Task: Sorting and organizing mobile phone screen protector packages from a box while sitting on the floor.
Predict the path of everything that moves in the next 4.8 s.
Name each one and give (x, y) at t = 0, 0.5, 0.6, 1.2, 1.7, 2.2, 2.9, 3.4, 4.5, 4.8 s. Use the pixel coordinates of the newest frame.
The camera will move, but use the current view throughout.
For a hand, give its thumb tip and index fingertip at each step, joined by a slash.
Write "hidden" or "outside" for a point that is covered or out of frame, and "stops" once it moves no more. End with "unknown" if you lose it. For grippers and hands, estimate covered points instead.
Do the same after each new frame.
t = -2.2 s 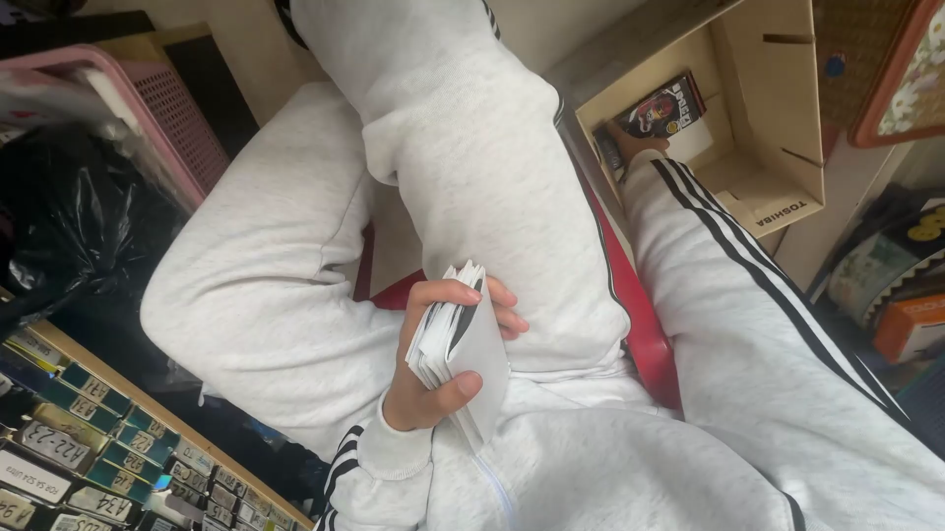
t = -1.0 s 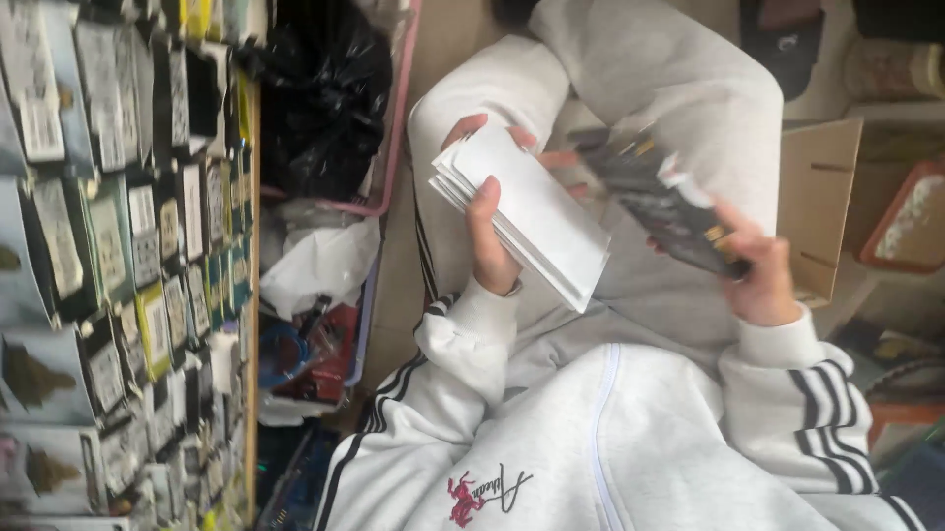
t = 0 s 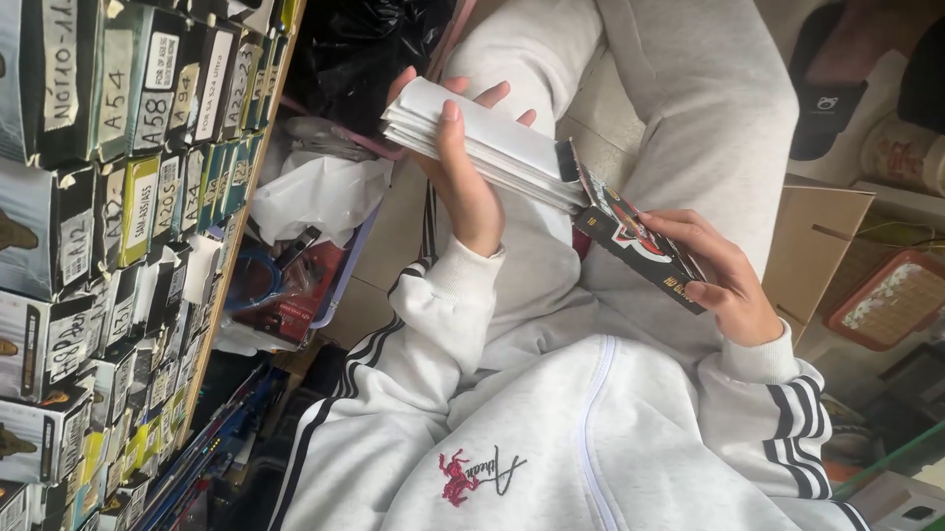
stack of white sleeves: (481, 145) (489, 142) (492, 140) (499, 142) (589, 113) (634, 109) hidden hidden hidden hidden
black HD Glass box: (638, 236) (637, 238) (636, 235) (637, 226) (655, 203) (658, 184) (658, 174) (662, 160) (648, 156) (649, 157)
left hand: (452, 115)/(412, 71) (457, 113)/(413, 76) (470, 115)/(412, 77) (489, 110)/(443, 59) (583, 138)/(563, 71) (612, 160)/(610, 110) (630, 161)/(625, 105) (645, 176)/(617, 101) (588, 129)/(594, 88) (584, 131)/(593, 88)
right hand: (693, 305)/(643, 230) (677, 291)/(641, 223) (677, 288)/(641, 218) (683, 277)/(642, 208) (711, 235)/(660, 179) (729, 216)/(664, 177) (763, 185)/(677, 160) (774, 189)/(713, 162) (716, 171)/(692, 145) (714, 173)/(693, 147)

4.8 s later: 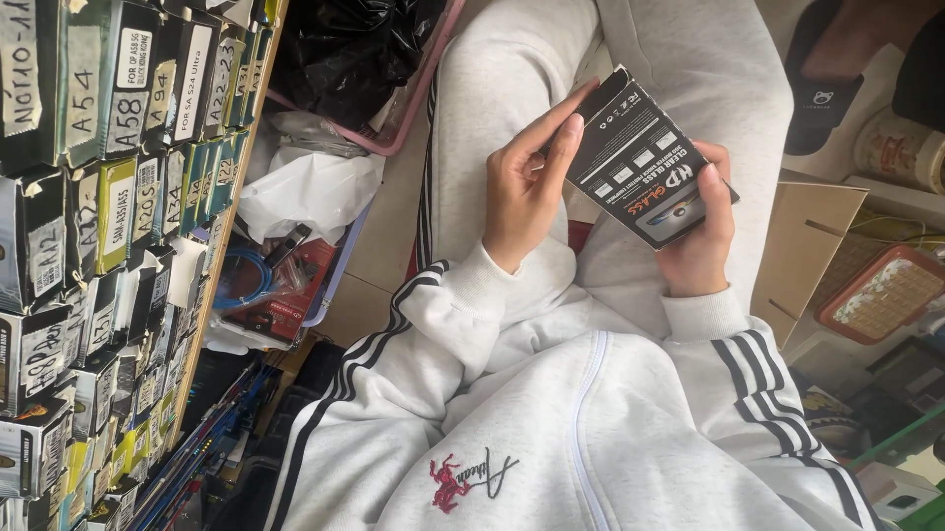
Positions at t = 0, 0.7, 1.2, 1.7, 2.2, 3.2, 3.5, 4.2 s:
black HD Glass box: (644, 158) (618, 224) (619, 233) (622, 228) (634, 224) (829, 274) (704, 238) (737, 196)
left hand: (580, 131)/(589, 88) (634, 175)/(646, 139) (639, 184)/(641, 173) (629, 195)/(633, 169) (636, 199)/(638, 157) (638, 152)/(651, 113) (655, 147)/(661, 113) (652, 135)/(661, 103)
right hand: (708, 173)/(687, 149) (645, 182)/(654, 144) (653, 181)/(655, 167) (662, 171)/(653, 163) (675, 174)/(671, 149) (824, 301)/(853, 294) (700, 248)/(710, 249) (723, 210)/(718, 210)

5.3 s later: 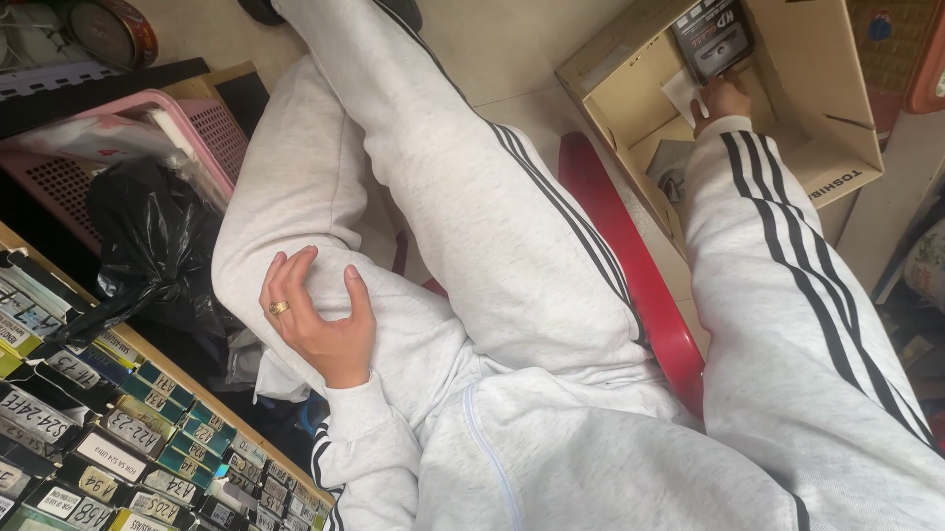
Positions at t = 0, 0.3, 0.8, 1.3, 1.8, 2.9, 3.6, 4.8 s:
black HD Glass box: (713, 32) (701, 24) (705, 26) (694, 11) (694, 11) hidden hidden hidden
left hand: (350, 269)/(316, 252) (353, 268)/(321, 249) (364, 267)/(329, 246) (364, 267)/(331, 247) (280, 285)/(242, 282) outside outside outside
right hand: (718, 84)/(727, 65) (702, 38)/(715, 44) (688, 26)/(731, 56) (616, 47)/(617, 22) (546, 107)/(557, 113) unknown

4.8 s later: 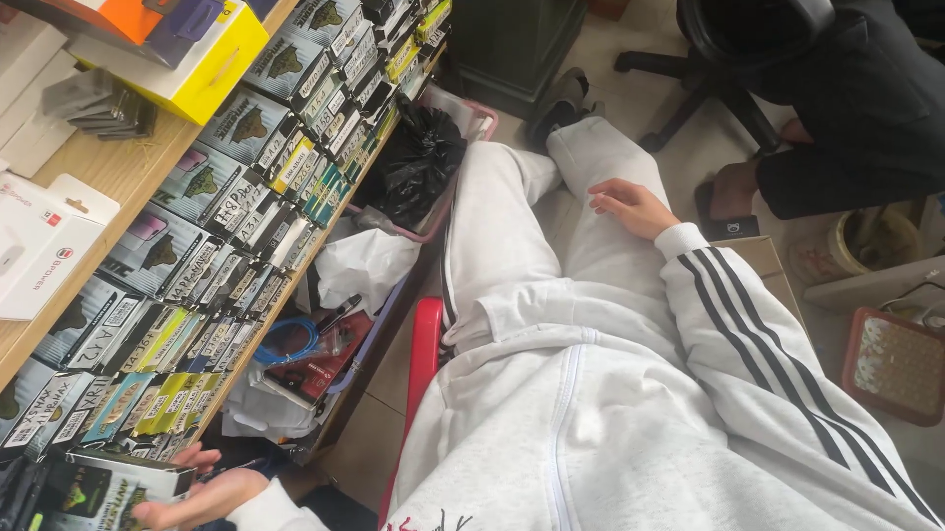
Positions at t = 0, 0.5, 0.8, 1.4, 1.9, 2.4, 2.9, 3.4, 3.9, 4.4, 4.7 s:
silver anti-static protector box: (115, 496) (191, 482) (348, 274) (600, 167) (596, 177) (591, 174) (596, 173) (586, 169) (610, 154) (686, 139) (743, 151)
stack of white sleeves: hidden hidden hidden hidden hidden hidden hidden hidden (541, 187) (521, 160) (507, 175)
left hand: (144, 513)/(157, 458) (275, 442)/(278, 407) (380, 331)/(355, 303) (549, 177)/(562, 203) (545, 182)/(547, 186) (536, 183)/(540, 196) (530, 178)/(523, 160) (523, 171)/(546, 186) (539, 183)/(546, 182) (493, 161)/(502, 155) (489, 162)/(507, 158)
right hand: (602, 201)/(593, 196) (601, 201)/(591, 195) (580, 186)/(568, 187) (641, 154)/(640, 156) (630, 158)/(630, 161) (631, 157)/(630, 162) (634, 155)/(633, 161) (612, 157)/(627, 138) (647, 136)/(658, 126) (745, 133)/(726, 127) (789, 156)/(758, 152)

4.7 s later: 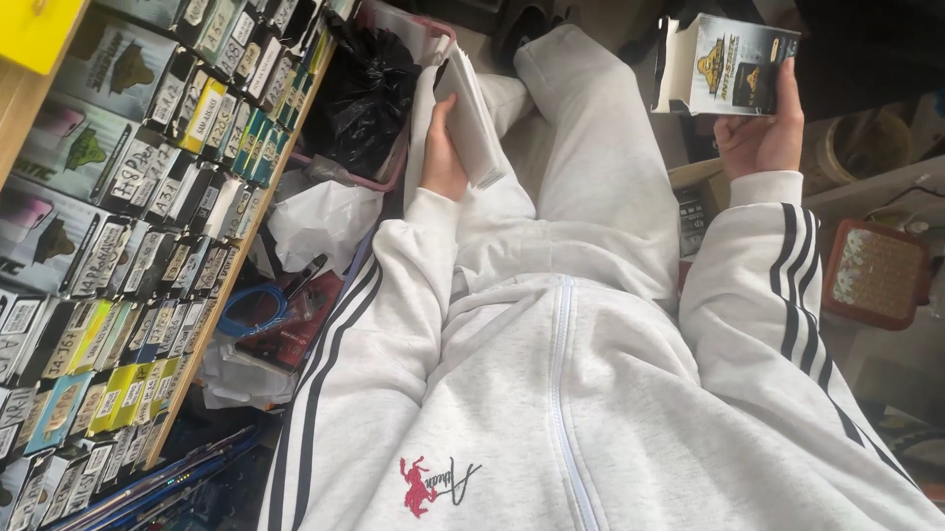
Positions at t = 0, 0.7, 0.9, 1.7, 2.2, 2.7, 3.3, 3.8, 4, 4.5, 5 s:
silver anti-static protector box: (738, 66) (738, 264) (732, 261) hidden hidden hidden hidden hidden hidden hidden hidden
stack of white sleeves: (470, 115) (469, 127) (474, 129) (473, 135) (481, 123) (496, 131) (511, 138) (492, 129) (493, 132) (497, 159) (507, 171)
single white sleeve: hidden hidden hidden hidden hidden hidden (531, 143) (550, 124) (549, 119) (529, 138) (537, 142)
left hand: (446, 100)/(468, 94) (454, 103)/(491, 95) (456, 105)/(499, 94) (452, 111)/(501, 98) (447, 104)/(486, 84) (489, 108)/(503, 117) (509, 117)/(499, 120) (493, 118)/(488, 109) (500, 122)/(445, 76) (526, 146)/(523, 126) (528, 154)/(516, 134)
right hand: (792, 69)/(755, 67) (722, 291)/(722, 292) (703, 290)/(724, 277) (676, 284)/(677, 279) (736, 169)/(739, 156) (530, 111)/(529, 106) (536, 127)/(541, 110) (567, 116)/(575, 79) (572, 118)/(584, 69) (565, 103)/(565, 102) (598, 85)/(591, 90)

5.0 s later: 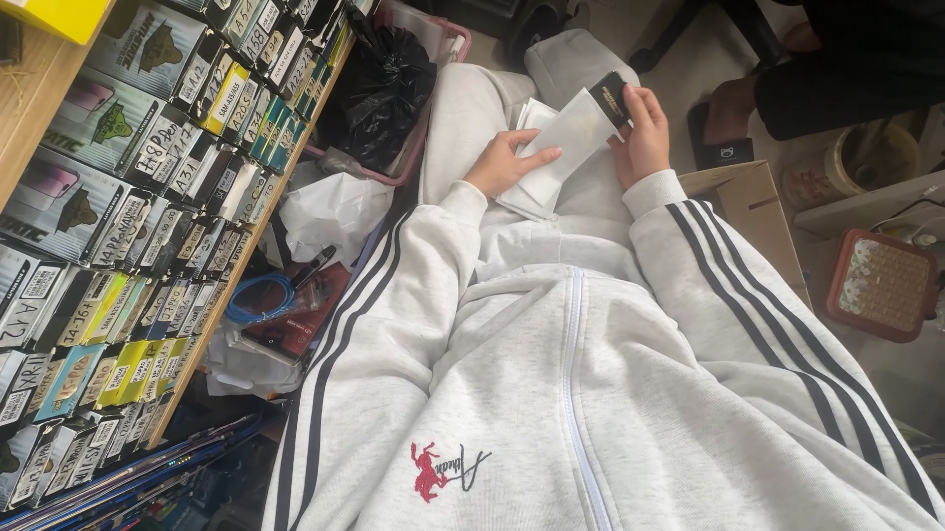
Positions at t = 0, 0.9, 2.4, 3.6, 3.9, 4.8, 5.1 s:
stack of white sleeves: (532, 174) (523, 186) stops
single white sleeve: (563, 146) (536, 149) (533, 151) (532, 155) (524, 147) stops
black screen protector with gold logo: (611, 100) (580, 119) (571, 121) (568, 126) (561, 111) (546, 107) (551, 108)
left hand: (555, 157)/(541, 138) (548, 146)/(542, 146) (539, 152)/(539, 148) (539, 153)/(538, 150) (532, 146)/(534, 143) (522, 139)/(523, 144) (525, 141)/(525, 146)
right hand: (628, 93)/(620, 97) (611, 99)/(604, 106) (563, 138)/(554, 109) (587, 115)/(605, 77) (543, 166)/(530, 138) (549, 158)/(527, 154) (569, 134)/(549, 124)

